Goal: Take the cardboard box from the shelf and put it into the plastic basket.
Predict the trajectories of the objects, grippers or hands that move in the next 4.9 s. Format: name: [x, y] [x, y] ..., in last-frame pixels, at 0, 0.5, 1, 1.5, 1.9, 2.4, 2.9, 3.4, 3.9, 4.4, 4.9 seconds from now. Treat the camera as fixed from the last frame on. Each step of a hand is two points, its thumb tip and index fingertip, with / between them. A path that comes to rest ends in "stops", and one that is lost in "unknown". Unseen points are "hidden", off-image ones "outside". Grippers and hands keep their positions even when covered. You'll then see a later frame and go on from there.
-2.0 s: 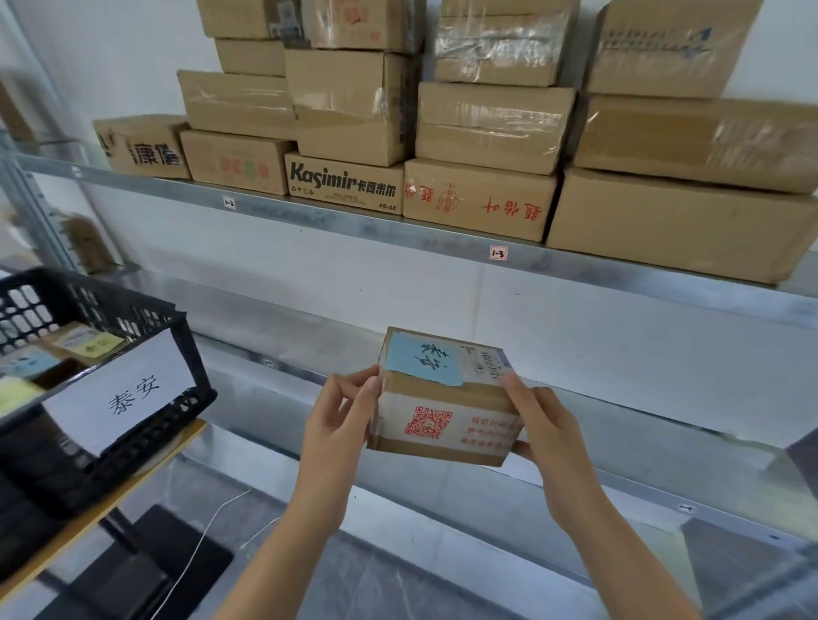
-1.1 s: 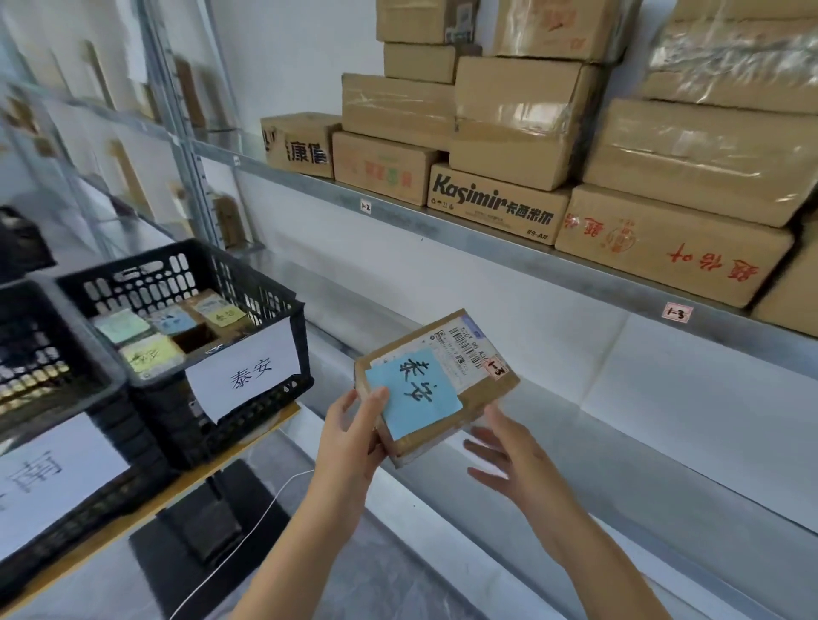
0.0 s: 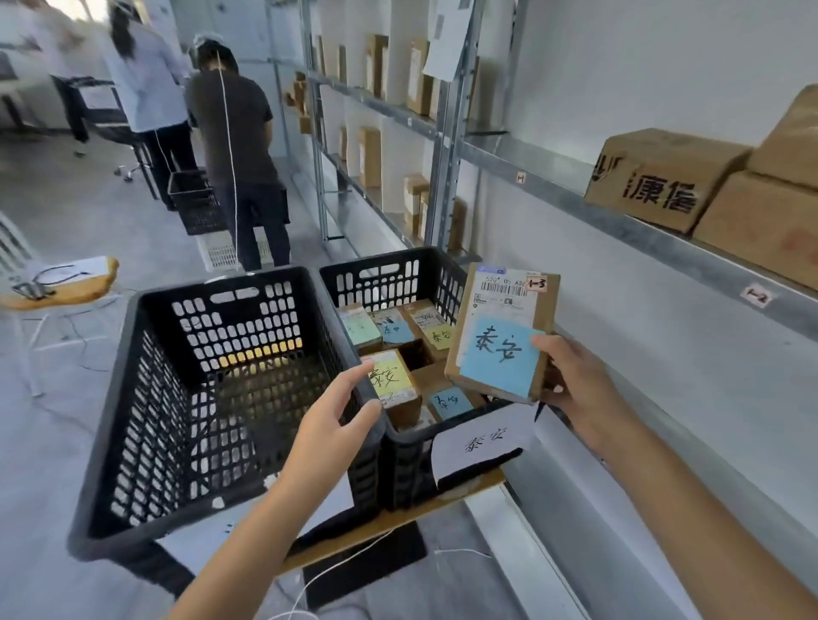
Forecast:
small cardboard box with red QR-code tape and blue note: [502, 332] [456, 350] [434, 356] stops
left hand: [376, 399]/[375, 361] [395, 336]/[393, 307] [396, 321]/[389, 299] [413, 311]/[403, 293] [425, 303]/[409, 273] [513, 334]/[505, 286] outside unknown
right hand: [531, 341]/[518, 331] [472, 341]/[469, 347] [445, 349]/[444, 358] [445, 320]/[437, 322] [456, 304]/[455, 279] [547, 329]/[558, 288] outside unknown

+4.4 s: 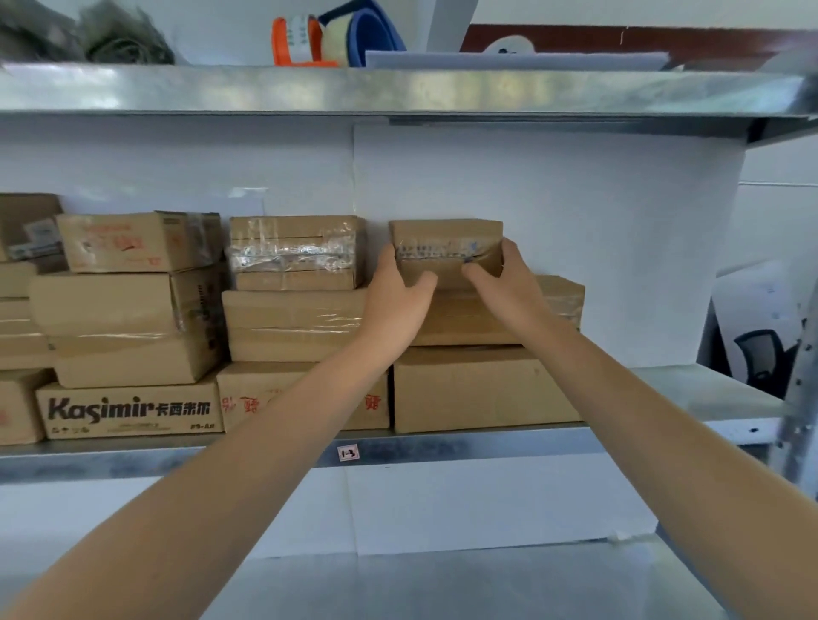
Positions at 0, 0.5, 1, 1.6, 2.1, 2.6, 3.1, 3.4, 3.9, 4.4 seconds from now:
small cardboard box with blue-printed tape and blank blue note: [446, 252] [452, 351] [223, 576] outside outside hidden hidden outside outside outside
left hand: [429, 271]/[394, 237] [353, 379]/[381, 364] outside/[137, 598] outside unknown
right hand: [464, 263]/[480, 251] [528, 378]/[514, 352] [299, 561]/[297, 524] outside outside unknown

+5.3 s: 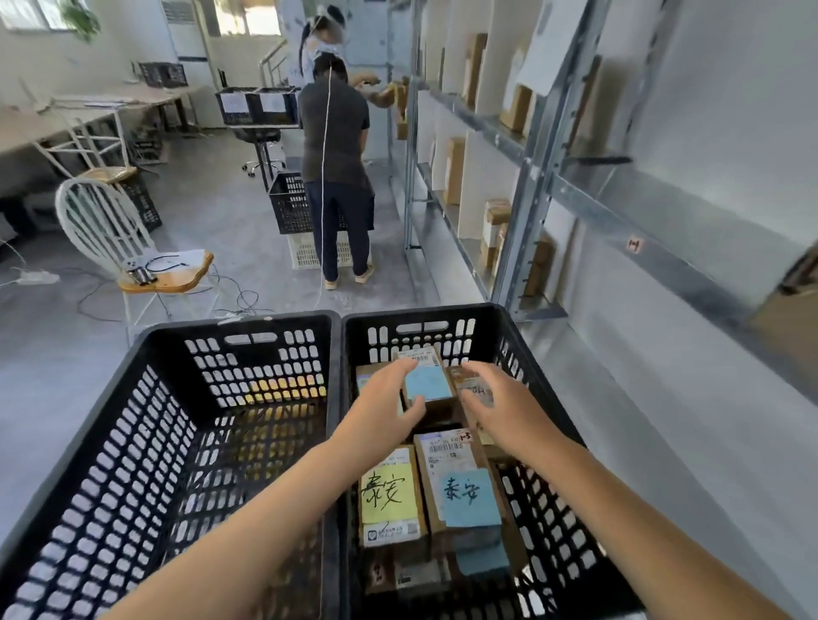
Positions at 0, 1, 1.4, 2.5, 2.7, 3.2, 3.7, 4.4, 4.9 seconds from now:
left hand: [425, 395]/[416, 357] outside unknown

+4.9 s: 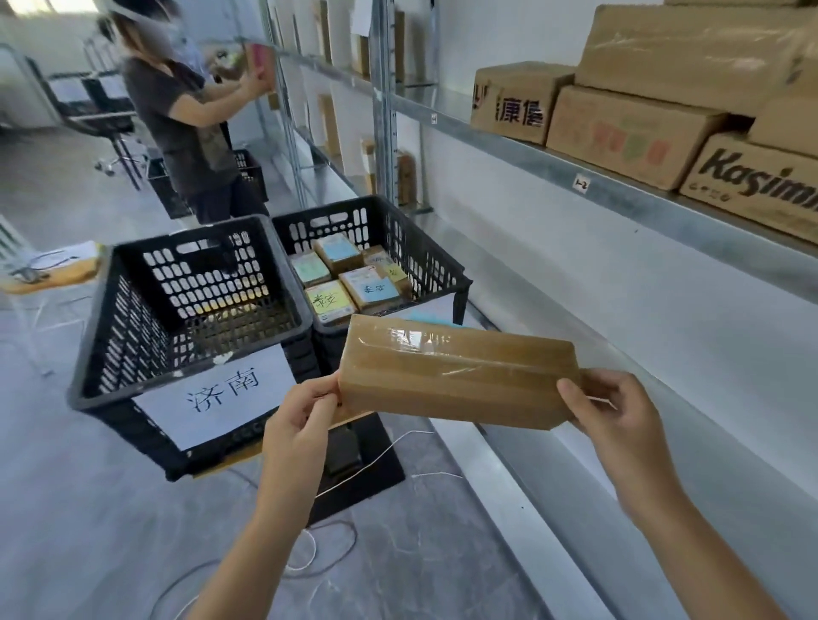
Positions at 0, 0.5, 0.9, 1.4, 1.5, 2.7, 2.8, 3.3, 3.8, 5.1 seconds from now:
long narrow cardboard box with blue note: [458, 372] [353, 294] [286, 259] [235, 208] [229, 204] [182, 264] [184, 272] [181, 304] [169, 309] [161, 319]
left hand: [328, 395]/[351, 383] [248, 308]/[277, 317] [208, 280]/[228, 312] [181, 244]/[183, 250] [187, 244]/[185, 248] [163, 276]/[170, 269] [166, 285]/[172, 279] [169, 315]/[168, 314] [173, 322]/[152, 319] [213, 225]/[209, 203]
right hand: [561, 383]/[576, 377] [447, 342]/[461, 308] [374, 296]/[380, 257] [284, 204]/[302, 212] [269, 206]/[282, 217] [194, 272]/[208, 273] [194, 279]/[207, 280] [195, 314]/[197, 309] [185, 323]/[186, 319] [226, 224]/[235, 204]

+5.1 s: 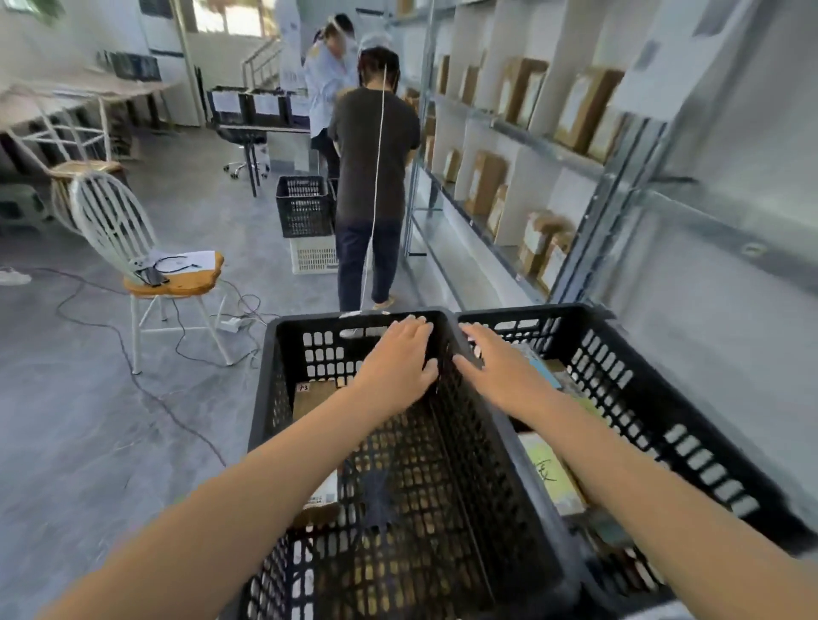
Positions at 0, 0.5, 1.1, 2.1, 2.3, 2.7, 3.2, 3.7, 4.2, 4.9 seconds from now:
left hand: [437, 355]/[430, 317] outside unknown
right hand: [453, 356]/[460, 322] outside unknown

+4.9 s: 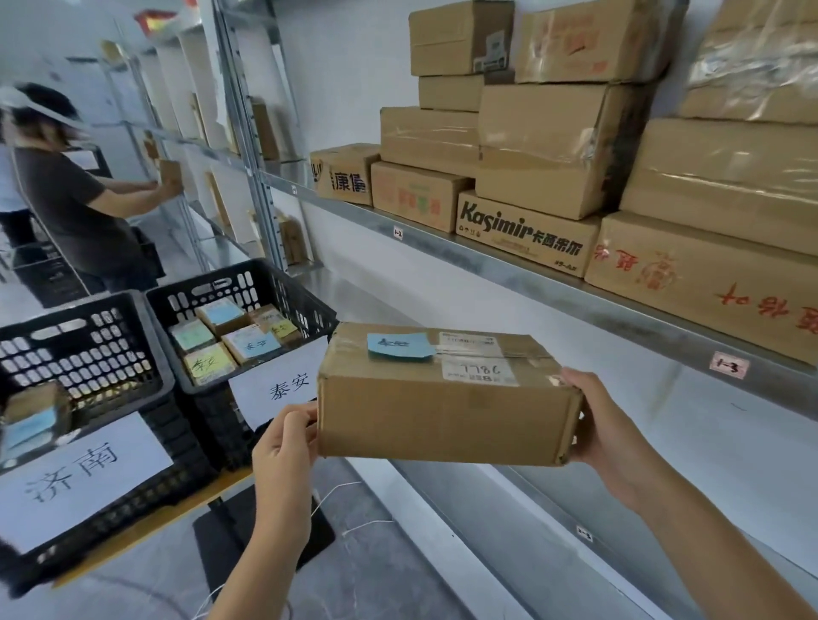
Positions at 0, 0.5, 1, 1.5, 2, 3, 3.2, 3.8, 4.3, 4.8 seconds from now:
large flat cardboard box with 7786 label: [445, 392] [360, 327] [268, 309] [247, 256] [243, 275] [212, 298] stops
left hand: [301, 416]/[331, 422] [249, 314]/[270, 337] [156, 318]/[178, 336] [125, 298]/[138, 296] [143, 281]/[149, 283] [189, 290]/[178, 284] [190, 283]/[181, 276] [195, 253]/[190, 237] [255, 248]/[254, 219] [357, 226]/[366, 193]
right hand: [560, 371]/[533, 387] [444, 334]/[441, 329] [323, 286]/[315, 296] [287, 238]/[291, 250] [271, 246]/[279, 258] [243, 263]/[251, 270] [243, 255]/[250, 258] [233, 246]/[239, 229] [278, 235]/[291, 212] [387, 216]/[414, 189]

